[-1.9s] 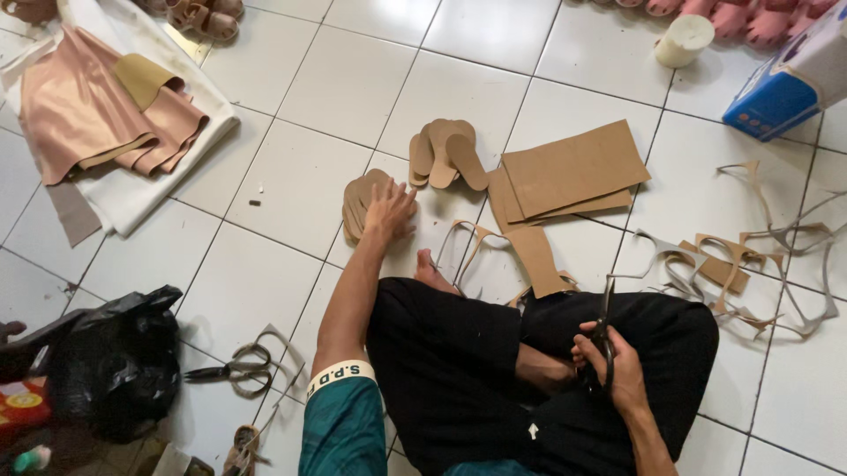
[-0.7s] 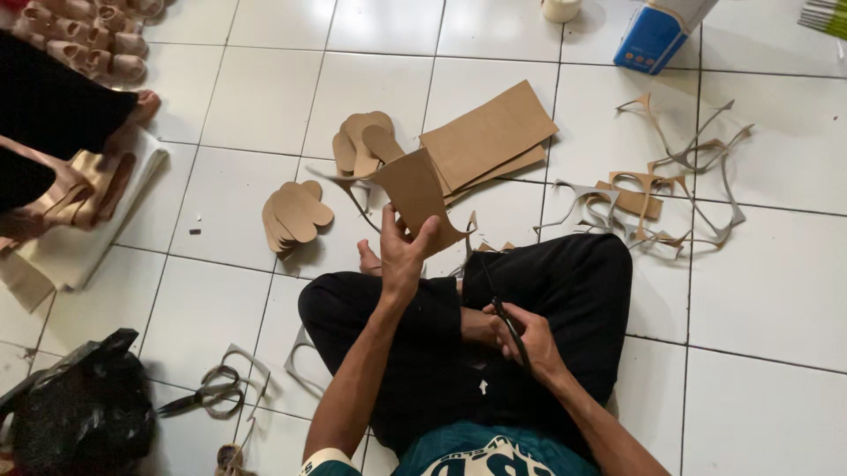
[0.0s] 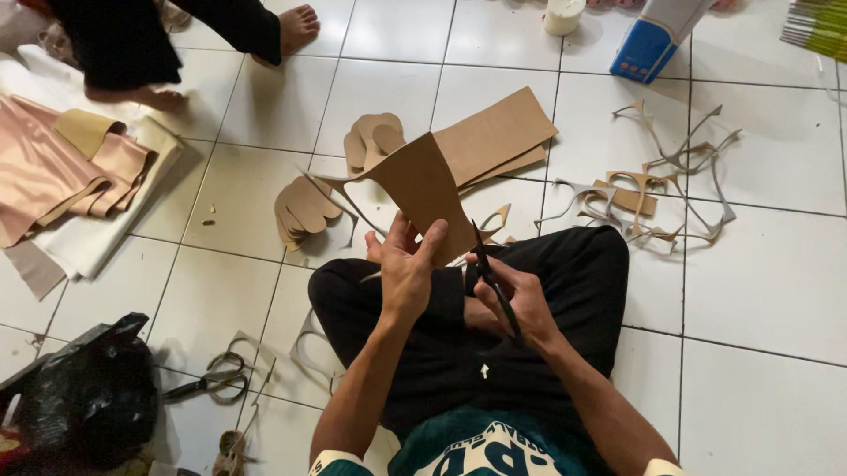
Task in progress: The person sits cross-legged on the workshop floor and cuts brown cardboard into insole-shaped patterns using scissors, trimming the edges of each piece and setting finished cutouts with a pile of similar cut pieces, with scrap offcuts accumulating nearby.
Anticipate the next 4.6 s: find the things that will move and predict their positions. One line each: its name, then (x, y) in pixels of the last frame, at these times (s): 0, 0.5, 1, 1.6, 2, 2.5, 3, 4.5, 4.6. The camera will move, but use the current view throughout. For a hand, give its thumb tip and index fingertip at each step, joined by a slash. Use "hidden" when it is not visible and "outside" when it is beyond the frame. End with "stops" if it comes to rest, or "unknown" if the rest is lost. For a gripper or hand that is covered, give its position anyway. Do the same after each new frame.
black scissors: (490, 278) (495, 287) (505, 292) (502, 298) (506, 314) (513, 322) (509, 314) (507, 305) (508, 304)
brown cardboard insole piece: (426, 196) (434, 206) (451, 231) (452, 241) (456, 257) (459, 263) (464, 276) (470, 297) (471, 298)
left hand: (439, 225)/(432, 204) (445, 232)/(433, 204) (458, 252)/(450, 228) (448, 240)/(444, 224) (452, 252)/(447, 239) (459, 260)/(453, 247) (457, 258)/(452, 253) (468, 276)/(466, 269) (470, 279)/(467, 271)
right hand: (474, 288)/(470, 258) (480, 288)/(485, 295) (484, 295)/(483, 279) (487, 299)/(487, 297) (477, 310)/(477, 277) (481, 304)/(481, 285) (477, 305)/(477, 280) (486, 303)/(487, 293) (489, 303)/(486, 283)

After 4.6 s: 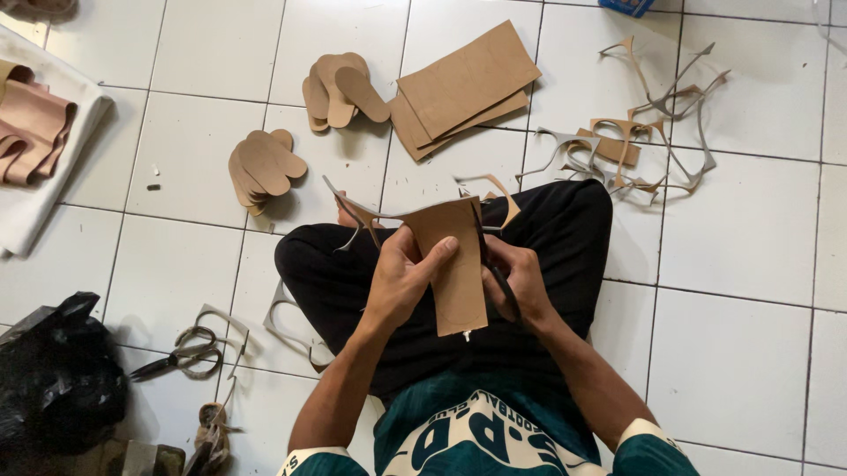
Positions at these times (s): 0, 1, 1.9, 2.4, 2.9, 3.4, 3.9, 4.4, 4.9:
black scissors: (491, 266) (490, 265) (470, 238) (463, 231) (466, 231) (470, 234) (465, 228) (465, 231) (467, 237)
brown cardboard insole piece: (453, 262) (445, 271) (420, 225) (413, 225) (410, 228) (406, 227) (401, 220) (398, 225) (394, 225)
left hand: (452, 242)/(448, 233) (452, 248)/(447, 239) (459, 234)/(429, 198) (432, 220)/(452, 234) (428, 227)/(422, 207) (428, 227)/(414, 194) (429, 214)/(372, 191) (428, 221)/(344, 197) (425, 220)/(342, 189)
right hand: (472, 266)/(467, 244) (475, 271)/(470, 258) (457, 244)/(456, 237) (446, 234)/(440, 219) (447, 237)/(452, 234) (453, 244)/(451, 233) (447, 239)/(450, 227) (449, 245)/(444, 229) (449, 250)/(448, 241)

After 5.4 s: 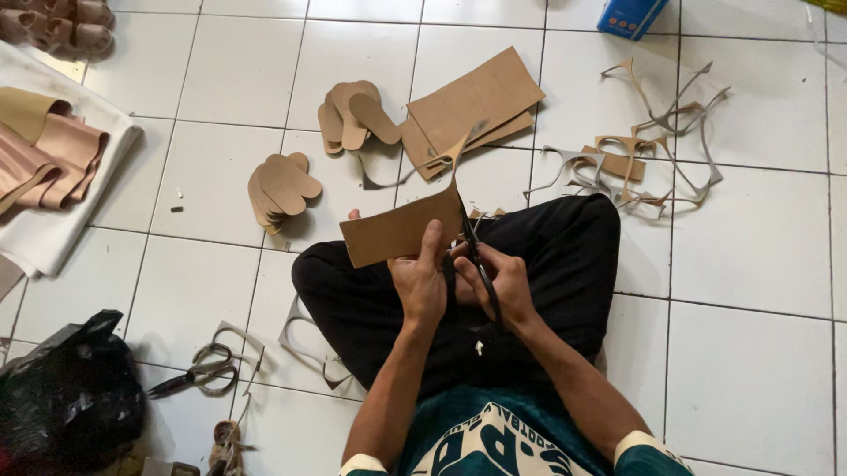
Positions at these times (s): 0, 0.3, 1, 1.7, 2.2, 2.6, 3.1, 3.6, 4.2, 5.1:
black scissors: (472, 246) (472, 246) (476, 255) (467, 252) (472, 257) (475, 265) (474, 268) (475, 269) (476, 276) (480, 276)
brown cardboard insole piece: (402, 229) (404, 232) (401, 225) (397, 216) (398, 209) (403, 207) (410, 216) (415, 219) (422, 225) (429, 233)
left hand: (435, 226)/(423, 211) (432, 235)/(387, 210) (429, 231)/(430, 222) (427, 231)/(424, 222) (427, 231)/(422, 222) (424, 228)/(416, 215) (428, 236)/(422, 222) (430, 238)/(424, 219) (428, 234)/(422, 209) (427, 220)/(419, 197)
right hand: (454, 262)/(456, 253) (458, 258)/(455, 244) (459, 267)/(460, 259) (454, 266)/(450, 251) (457, 272)/(458, 265) (458, 276)/(460, 269) (457, 279)/(457, 268) (461, 282)/(465, 277) (459, 280)/(452, 260) (468, 284)/(467, 276)

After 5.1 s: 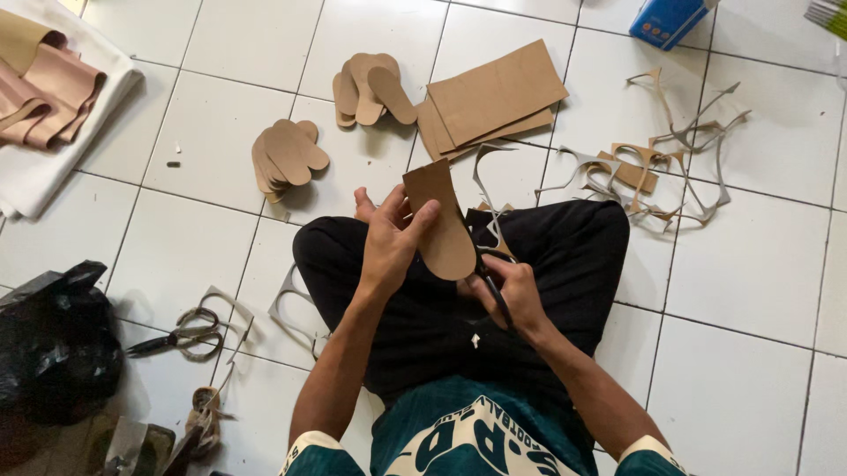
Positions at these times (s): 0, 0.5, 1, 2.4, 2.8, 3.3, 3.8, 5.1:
black scissors: (483, 270) (502, 284) (501, 287) (497, 264) (493, 261) (492, 259) (496, 262) (467, 224)
brown cardboard insole piece: (439, 221) (456, 239) (458, 237) (467, 266) (460, 270) (454, 271) (446, 271) (413, 221)
left hand: (439, 208)/(432, 183) (455, 225)/(452, 203) (454, 219)/(452, 200) (467, 241)/(470, 223) (465, 240)/(471, 226) (465, 242)/(470, 230) (465, 240)/(468, 228) (438, 208)/(365, 188)
right hand: (470, 277)/(469, 269) (470, 275)/(466, 254) (472, 269)/(472, 259) (475, 262)/(471, 249) (478, 266)/(482, 269) (483, 271)/(474, 258) (484, 275)/(480, 264) (452, 230)/(449, 221)

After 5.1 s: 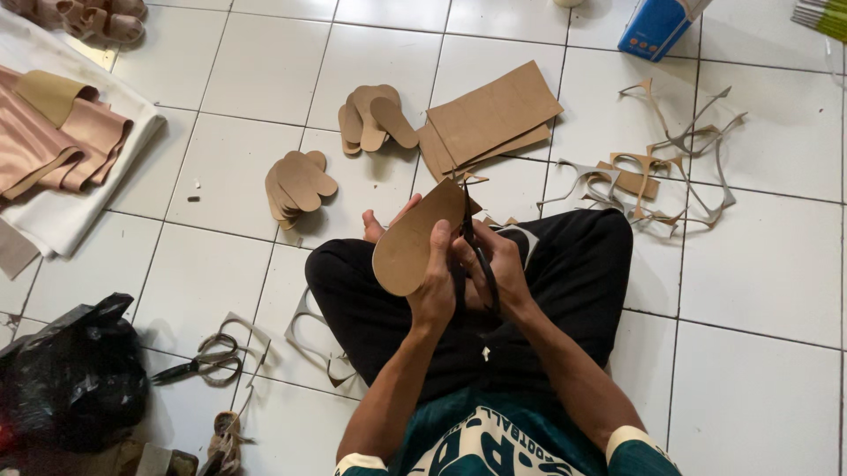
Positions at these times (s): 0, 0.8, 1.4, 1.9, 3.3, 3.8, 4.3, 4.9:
black scissors: (470, 238) (480, 249) (481, 251) (477, 247) (480, 259) (460, 254) (464, 253) (469, 257)
brown cardboard insole piece: (417, 238) (416, 239) (412, 233) (415, 237) (407, 227) (396, 210) (401, 221) (403, 219)
left hand: (440, 224)/(370, 209) (440, 231)/(368, 205) (436, 228)/(401, 195) (437, 232)/(373, 212) (433, 229)/(433, 213) (421, 217)/(417, 211) (432, 230)/(429, 229) (435, 233)/(435, 225)
right hand: (455, 244)/(452, 237) (464, 258)/(462, 251) (465, 263)/(467, 259) (461, 256)/(463, 258) (465, 269)/(466, 267) (453, 267)/(450, 241) (449, 261)/(447, 243) (453, 266)/(452, 255)

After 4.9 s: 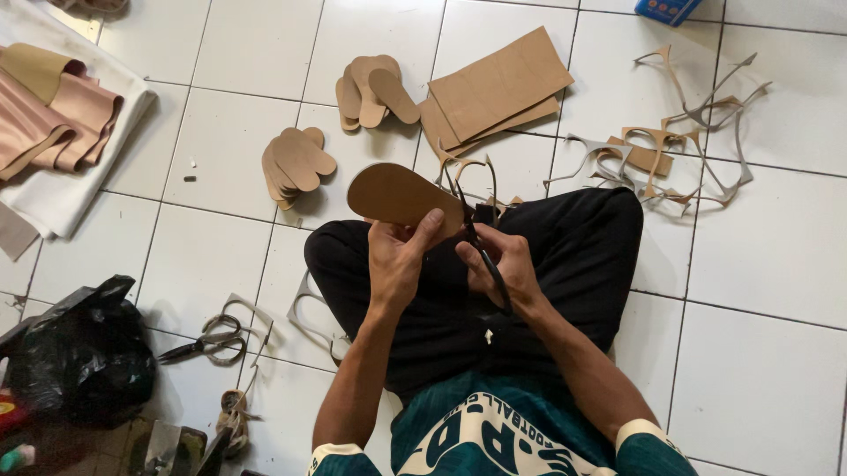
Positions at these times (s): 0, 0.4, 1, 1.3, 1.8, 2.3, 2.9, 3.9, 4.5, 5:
black scissors: (472, 238) (474, 240) (479, 251) (483, 252) (485, 254) (484, 254) (502, 236) (497, 250) (505, 249) (495, 271)
brown cardboard insole piece: (404, 200) (405, 198) (406, 197) (409, 198) (412, 201) (412, 200) (393, 210) (460, 271) (470, 263) (467, 291)
left hand: (436, 214)/(437, 206) (437, 214)/(429, 200) (437, 219)/(434, 210) (439, 220)/(436, 205) (440, 224)/(436, 205) (438, 224)/(434, 205) (412, 203)/(385, 182) (455, 255)/(445, 239) (451, 244)/(447, 229) (455, 264)/(456, 252)
right hand: (456, 248)/(455, 236) (458, 252)/(458, 245) (462, 261)/(466, 257) (466, 264)/(471, 263) (472, 266)/(478, 265) (471, 266)/(478, 267) (484, 245)/(483, 245) (476, 278)/(474, 255) (483, 266)/(477, 247) (504, 298)/(496, 259)

